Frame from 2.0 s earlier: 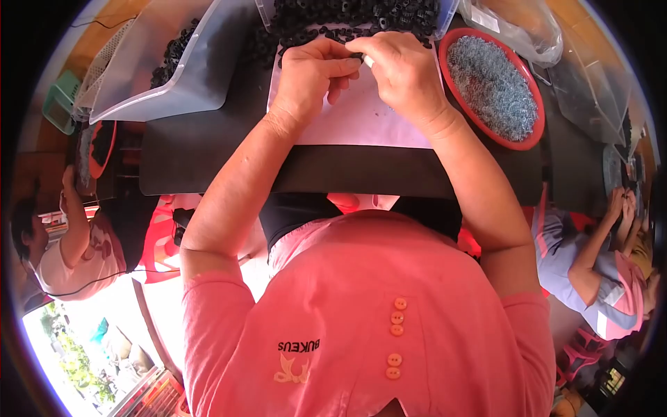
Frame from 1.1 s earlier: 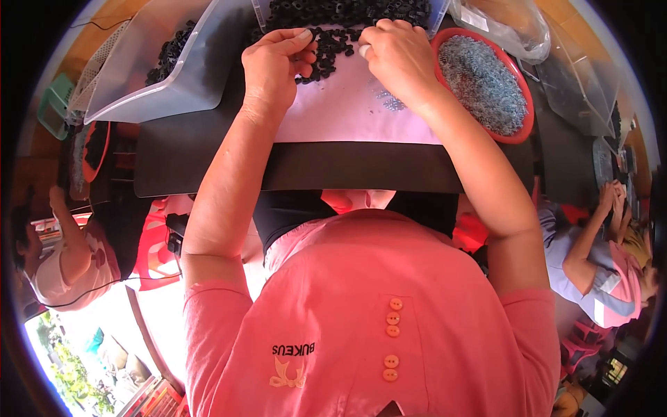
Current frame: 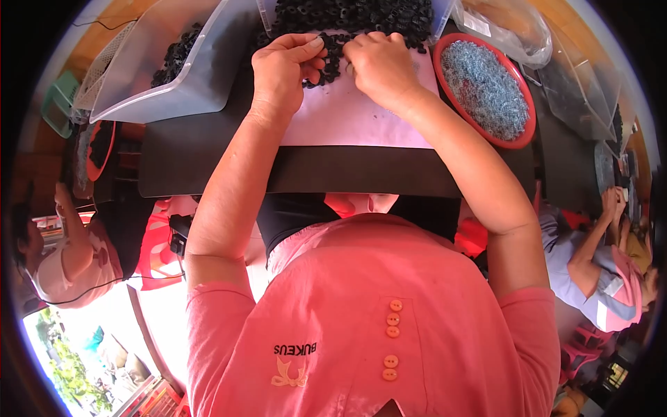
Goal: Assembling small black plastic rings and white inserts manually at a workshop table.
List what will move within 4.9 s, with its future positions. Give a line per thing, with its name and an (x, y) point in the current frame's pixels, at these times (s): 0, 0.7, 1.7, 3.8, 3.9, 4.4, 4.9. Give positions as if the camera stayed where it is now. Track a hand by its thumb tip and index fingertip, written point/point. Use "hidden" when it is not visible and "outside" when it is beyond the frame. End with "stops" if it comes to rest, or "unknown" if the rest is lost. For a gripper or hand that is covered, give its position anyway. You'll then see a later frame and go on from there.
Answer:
small black plastic ring: (323, 39) (349, 56) (359, 61) hidden hidden hidden hidden
left hand: (316, 39)/(319, 38) (347, 58)/(346, 55) (362, 68)/(359, 63) outside (293, 5)/outside (367, 41)/(368, 34) (350, 47)/(353, 44)
right hand: (356, 62)/(352, 59) (365, 52)/(360, 50) (374, 58)/(362, 46) (422, 15)/(423, 4) (434, 17)/(435, 9) (428, 16)/(429, 11) (425, 18)/(424, 12)

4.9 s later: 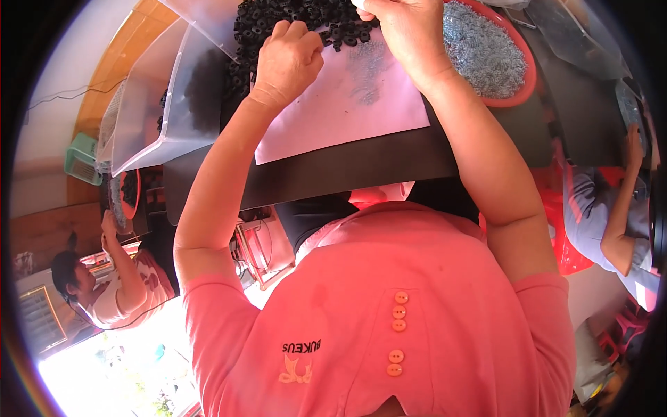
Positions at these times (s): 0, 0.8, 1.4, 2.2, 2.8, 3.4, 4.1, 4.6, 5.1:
small black plastic ring: hidden hidden hidden (316, 85) (324, 76) (327, 59) (350, 105) (370, 146) (371, 169)
left hand: (315, 50)/(316, 47) (332, 39)/(331, 33) (335, 85)/(333, 80) (315, 45)/(312, 44) (311, 81)/(315, 70) (326, 66)/(325, 61) (311, 59)/(316, 62) (371, 140)/(376, 136) (375, 172)/(377, 165)
right hand: outside outside (350, 5)/outside (323, 30)/(320, 32) (336, 34)/(329, 28) (337, 36)/(327, 28) (315, 75)/(292, 54) (336, 40)/(327, 34) (315, 62)/(303, 62)

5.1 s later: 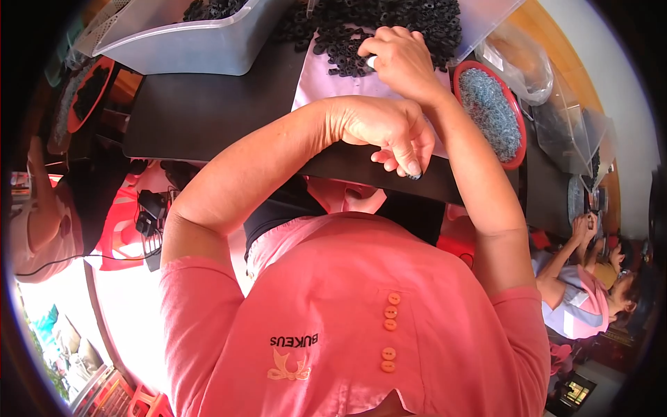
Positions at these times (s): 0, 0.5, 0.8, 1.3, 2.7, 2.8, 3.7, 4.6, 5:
small black plastic ring: (415, 175) (405, 189) (408, 180) (366, 23) (398, 52) (399, 54) (398, 57) stops
left hand: (417, 178)/(413, 174) (406, 192)/(405, 190) (407, 178)/(406, 178) (351, 18)/(358, 23) (387, 53)/(387, 49) (388, 53)/(388, 50) (389, 62)/(388, 56) (391, 64)/(389, 58) (392, 67)/(390, 61)
right hand: (374, 59)/(363, 52) (337, 74)/(337, 70) (338, 71)/(339, 64) (360, 64)/(355, 58) (407, 49)/(401, 49) (407, 51)/(402, 50) (408, 59)/(401, 53) (405, 60)/(398, 49) (410, 60)/(404, 44)

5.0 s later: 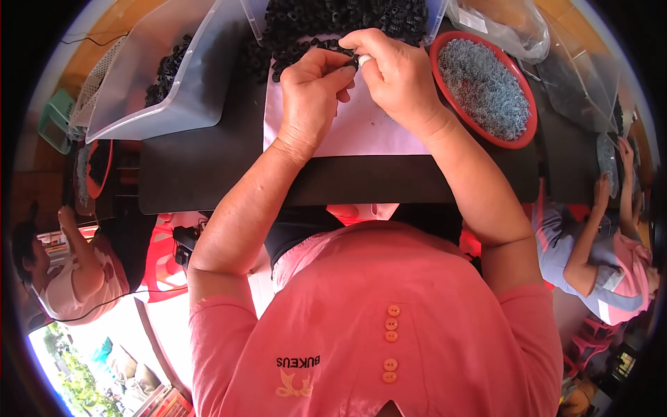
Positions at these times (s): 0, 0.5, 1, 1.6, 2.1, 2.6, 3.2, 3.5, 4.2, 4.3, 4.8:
left hand: (352, 70)/(350, 64) (352, 75)/(350, 72) (348, 62)/(348, 62) (346, 54)/(352, 62) (279, 18)/(285, 18) (303, 42)/(305, 31) (334, 62)/(342, 53) (351, 86)/(364, 77) (358, 68)/(354, 64) (355, 67)/(351, 64) (367, 57)/(364, 53)
right hand: (366, 57)/(351, 44) (355, 69)/(348, 66) (357, 51)/(350, 31) (358, 65)/(359, 51) (356, 45)/(373, 9) (429, 9)/outside (412, 3)/outside unknown

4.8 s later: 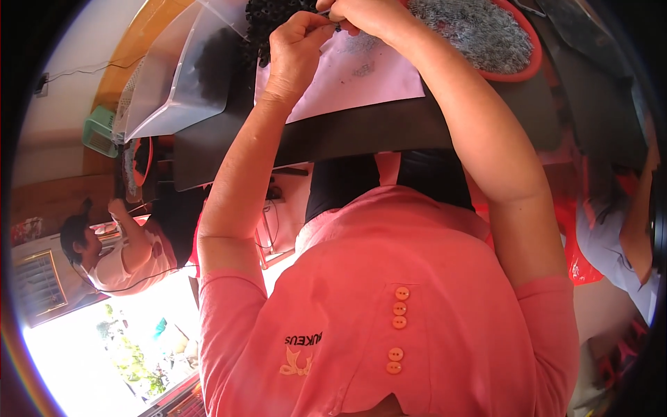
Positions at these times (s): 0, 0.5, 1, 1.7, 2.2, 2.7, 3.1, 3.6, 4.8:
small black plastic ring: hidden hidden (319, 53) (331, 45) (316, 21) (322, 20) (320, 20) (321, 18) hidden
left hand: (331, 27)/(330, 25) (319, 35)/(320, 39) (312, 59)/(307, 48) (324, 48)/(327, 43) (305, 18)/(310, 17) (309, 19)/(316, 17) (313, 26)/(316, 19) (308, 20)/(318, 16) (275, 16)/(281, 16)
right hand: (330, 14)/(320, 13) (336, 8)/(322, 2) (336, 14)/(325, 8) (341, 16)/(333, 9) (339, 14)/(331, 7) (330, 10)/(320, 1) (322, 18)/(299, 2) (317, 28)/(310, 16) (355, 22)/(352, 21)

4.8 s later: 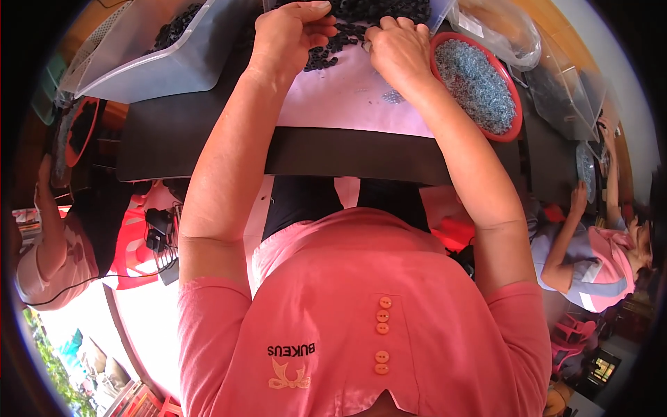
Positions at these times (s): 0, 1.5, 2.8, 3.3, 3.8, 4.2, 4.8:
small black plastic ring: hidden (328, 14) (360, 29) (363, 30) (364, 35) (360, 35) (363, 31)
left hand: (318, 6)/(323, 9) (318, 11)/(323, 12) (355, 27)/(356, 26) (358, 30)/(358, 29) (360, 39)/(358, 38) (355, 39)/(354, 39) (357, 31)/(358, 36)
right hand: (378, 44)/(372, 41) (327, 56)/(330, 57) (374, 22)/(363, 11) (379, 25)/(364, 9) (376, 28)/(367, 16) (374, 35)/(363, 18) (363, 40)/(368, 24)

